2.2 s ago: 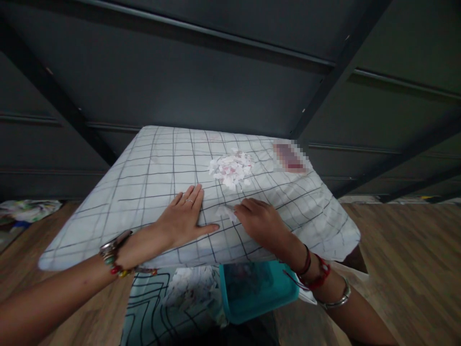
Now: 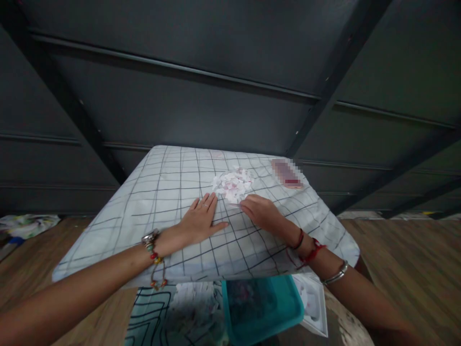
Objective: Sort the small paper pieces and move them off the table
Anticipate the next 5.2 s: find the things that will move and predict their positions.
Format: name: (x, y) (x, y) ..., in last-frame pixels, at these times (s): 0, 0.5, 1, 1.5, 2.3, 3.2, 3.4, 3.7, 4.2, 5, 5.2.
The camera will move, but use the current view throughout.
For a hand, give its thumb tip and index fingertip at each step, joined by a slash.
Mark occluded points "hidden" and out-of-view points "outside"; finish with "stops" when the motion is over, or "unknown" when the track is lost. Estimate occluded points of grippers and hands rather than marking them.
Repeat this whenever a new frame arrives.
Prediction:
small clear pinkish plastic scraper: (236, 202) (238, 216) (244, 220) (265, 260) (239, 186) (241, 188) (235, 198) (237, 181) (230, 189) (246, 200) (254, 204)
pile of white paper scraps: (233, 185) (233, 185) (233, 185) (233, 185) (232, 184) (234, 191) (234, 192) (237, 197) stops
right hand: (243, 207)/(245, 211) (242, 215)/(244, 219) (251, 222)/(250, 225) (278, 265)/(274, 267) (248, 188)/(247, 191) (247, 187)/(247, 192) (246, 196)/(247, 200) (241, 183)/(241, 187) (234, 186)/(233, 188) (255, 200)/(255, 204) (261, 207)/(261, 211)

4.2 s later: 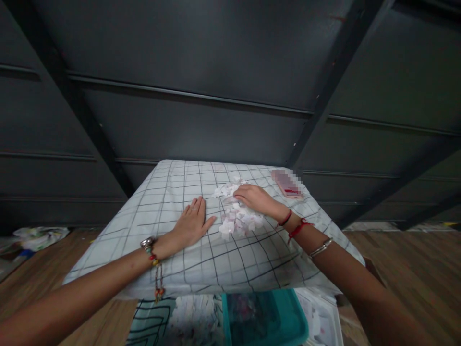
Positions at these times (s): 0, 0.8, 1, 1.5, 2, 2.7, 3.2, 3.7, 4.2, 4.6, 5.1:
small clear pinkish plastic scraper: (230, 200) (245, 211) (252, 215) (260, 229) (264, 232) (267, 243) (268, 249) (273, 269) (275, 268) (272, 263) (276, 282)
left hand: (215, 218)/(204, 201) (223, 231)/(212, 208) (224, 242)/(213, 213) (228, 247)/(214, 213) (230, 247)/(215, 215) (229, 247)/(215, 216) (228, 247)/(214, 216) (228, 246)/(215, 216) (228, 247)/(216, 216) (232, 250)/(218, 217) (241, 268)/(228, 228)
right hand: (233, 196)/(232, 199) (254, 210)/(254, 214) (260, 217)/(259, 221) (270, 231)/(274, 235) (278, 235)/(279, 241) (284, 245)/(283, 252) (286, 253)/(282, 260) (290, 272)/(287, 279) (292, 270)/(287, 275) (290, 266)/(286, 272) (293, 281)/(291, 287)

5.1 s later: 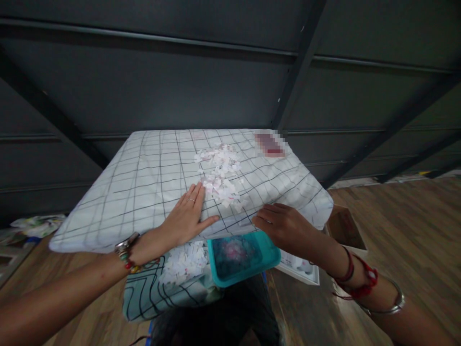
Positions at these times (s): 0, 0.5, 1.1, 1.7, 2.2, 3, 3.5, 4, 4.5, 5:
small clear pinkish plastic scraper: (246, 222) (243, 202) (247, 199) (242, 213) (251, 191) (240, 190) (244, 188) (229, 198) (251, 200) (211, 201)
right hand: (261, 219)/(260, 225) (259, 204)/(256, 208) (257, 200)/(260, 204) (255, 210)/(252, 216) (263, 194)/(263, 199) (256, 189)/(254, 195) (256, 187)/(255, 194) (242, 200)/(240, 205) (258, 204)/(259, 209) (220, 203)/(221, 209)

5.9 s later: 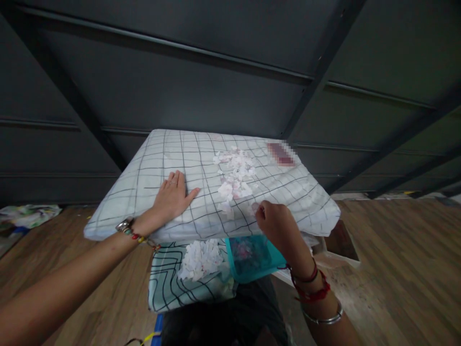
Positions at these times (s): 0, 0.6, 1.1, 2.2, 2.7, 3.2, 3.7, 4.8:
small clear pinkish plastic scraper: (255, 208) (225, 208) (219, 199) (251, 192) (239, 190) (262, 190) (230, 213) (242, 200)
left hand: (198, 189)/(183, 175) (197, 189)/(183, 175) (197, 190)/(184, 175) (199, 190)/(186, 173) (226, 204)/(214, 173) (225, 204)/(214, 175) (210, 191)/(201, 173) (215, 189)/(208, 172)
right hand: (261, 208)/(261, 215) (235, 209)/(235, 215) (227, 199)/(229, 207) (261, 193)/(261, 198) (248, 187)/(248, 192) (269, 196)/(269, 202) (233, 217)/(233, 223) (258, 199)/(256, 205)

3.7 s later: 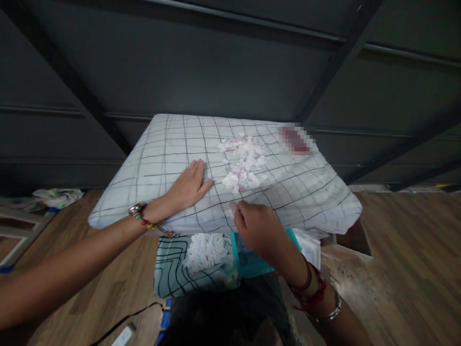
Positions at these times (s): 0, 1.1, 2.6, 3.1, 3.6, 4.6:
small clear pinkish plastic scraper: (234, 208) (248, 193) (255, 208) (265, 215) (254, 188) (251, 190)
right hand: (237, 212)/(237, 218) (266, 193)/(264, 199) (263, 202)/(265, 205) (276, 214)/(271, 215) (263, 188)/(264, 192) (264, 189)/(265, 194)

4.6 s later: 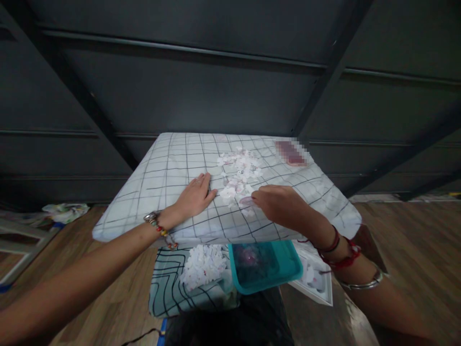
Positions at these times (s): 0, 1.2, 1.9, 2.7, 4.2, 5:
small clear pinkish plastic scraper: (246, 201) (251, 217) (253, 221) (245, 204) (254, 211) (248, 210)
right hand: (258, 200)/(260, 205) (264, 218)/(262, 223) (267, 223)/(265, 228) (260, 204)/(261, 210) (265, 211)/(265, 214) (261, 213)/(262, 219)

